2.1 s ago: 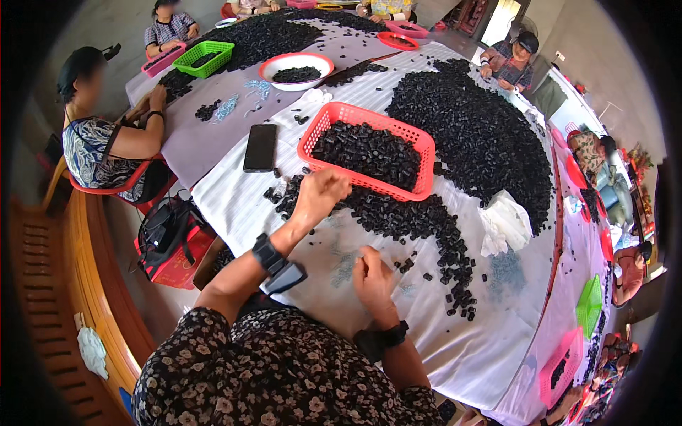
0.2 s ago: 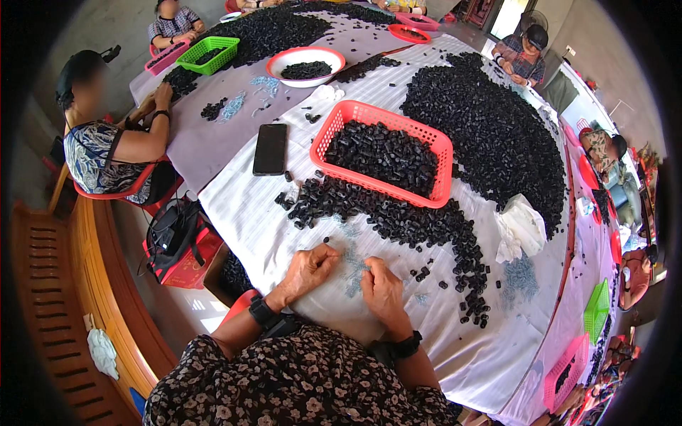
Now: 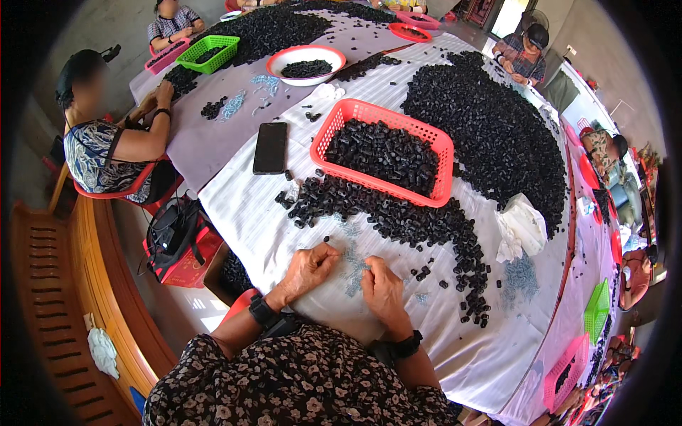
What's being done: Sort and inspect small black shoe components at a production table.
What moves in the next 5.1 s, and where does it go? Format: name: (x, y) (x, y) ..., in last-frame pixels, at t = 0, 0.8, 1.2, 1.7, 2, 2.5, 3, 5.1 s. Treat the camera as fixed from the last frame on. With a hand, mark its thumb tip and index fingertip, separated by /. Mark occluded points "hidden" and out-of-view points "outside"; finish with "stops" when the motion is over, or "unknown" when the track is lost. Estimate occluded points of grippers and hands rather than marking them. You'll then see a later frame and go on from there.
left hand: (334, 258)/(335, 256) (334, 258)/(335, 256) (335, 260)/(335, 257) (349, 179)/(353, 165) (351, 174)/(346, 167) (353, 176)/(347, 168) (353, 177)/(347, 168) (231, 197)/(224, 185)

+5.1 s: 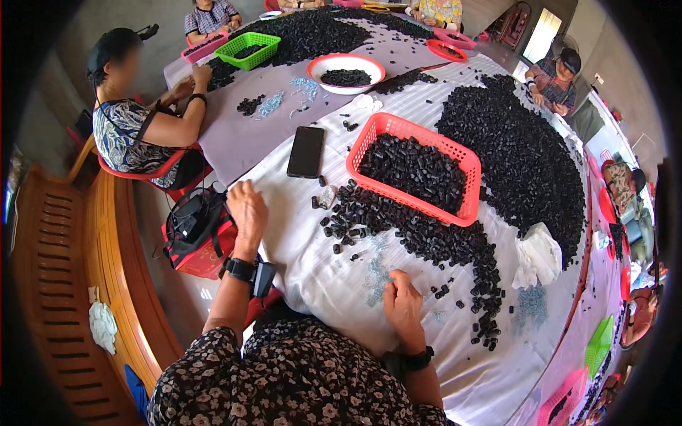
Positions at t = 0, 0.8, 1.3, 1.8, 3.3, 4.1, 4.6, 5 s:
small heap of black shoe components: (407, 226) (407, 226) (407, 226) (409, 228) (412, 230) (421, 232) (419, 234) (416, 232)
left hand: (260, 194)/(255, 182) (227, 192)/(225, 193) (272, 197)/(262, 183) (350, 224)/(338, 188) (361, 226)/(356, 193) (376, 219)/(360, 186) (377, 213)/(362, 186) (387, 219)/(373, 189)

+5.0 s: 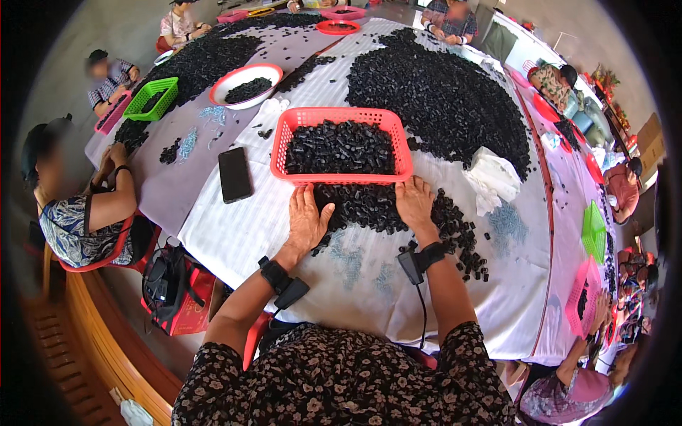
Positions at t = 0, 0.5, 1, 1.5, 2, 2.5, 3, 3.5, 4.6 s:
small heap of black shoe components: (363, 206) (351, 212) (358, 216) (358, 216) (361, 217) (358, 219) (358, 219) (366, 214) (355, 217)
left hand: (332, 206)/(308, 184) (337, 207)/(318, 186) (325, 197)/(313, 189) (328, 232)/(309, 195) (348, 226)/(327, 189) (302, 186)/(293, 169) (311, 184)/(304, 172) (336, 223)/(311, 198) (337, 257)/(333, 256)
right hand: (398, 185)/(407, 179) (363, 200)/(382, 191) (399, 187)/(408, 174) (442, 197)/(453, 189) (394, 198)/(408, 186) (408, 184)/(412, 172) (394, 197)/(398, 183) (393, 204)/(414, 191) (355, 261)/(356, 251)

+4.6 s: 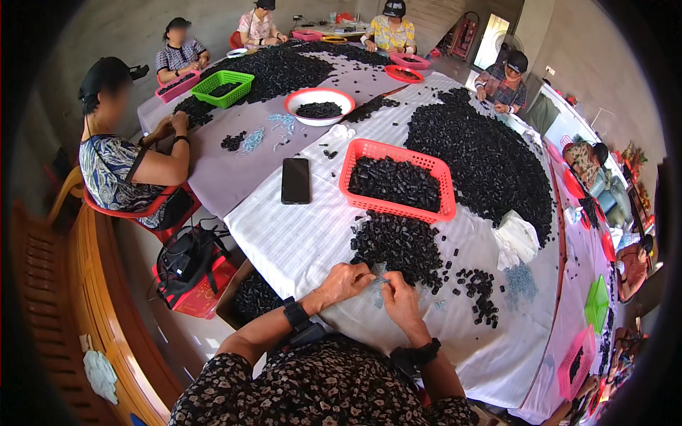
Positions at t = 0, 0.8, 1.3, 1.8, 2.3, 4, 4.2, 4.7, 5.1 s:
left hand: (371, 277)/(367, 276) (356, 250)/(352, 240) (360, 207)/(350, 195) (339, 212)/(333, 210) (336, 235)/(334, 233) (340, 228)/(342, 225) (352, 228)/(357, 223) (360, 234)/(361, 227) (359, 229)/(353, 223)
right hand: (385, 285)/(389, 277) (411, 268)/(430, 253) (407, 251)/(425, 237) (446, 246)/(447, 238) (450, 233)/(456, 227) (443, 238)/(445, 235) (442, 240)/(446, 234) stops

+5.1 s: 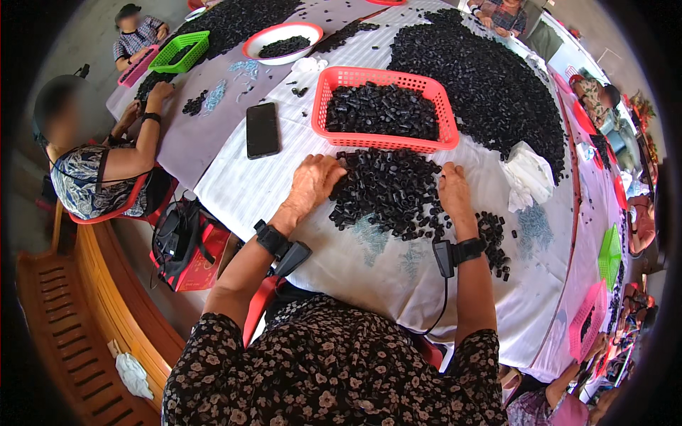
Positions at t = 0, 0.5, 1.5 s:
left hand: (343, 173)/(336, 166) (339, 159)/(345, 150) (347, 171)/(346, 167)
right hand: (446, 181)/(447, 171) (442, 188)/(444, 182) (413, 219)/(416, 214)

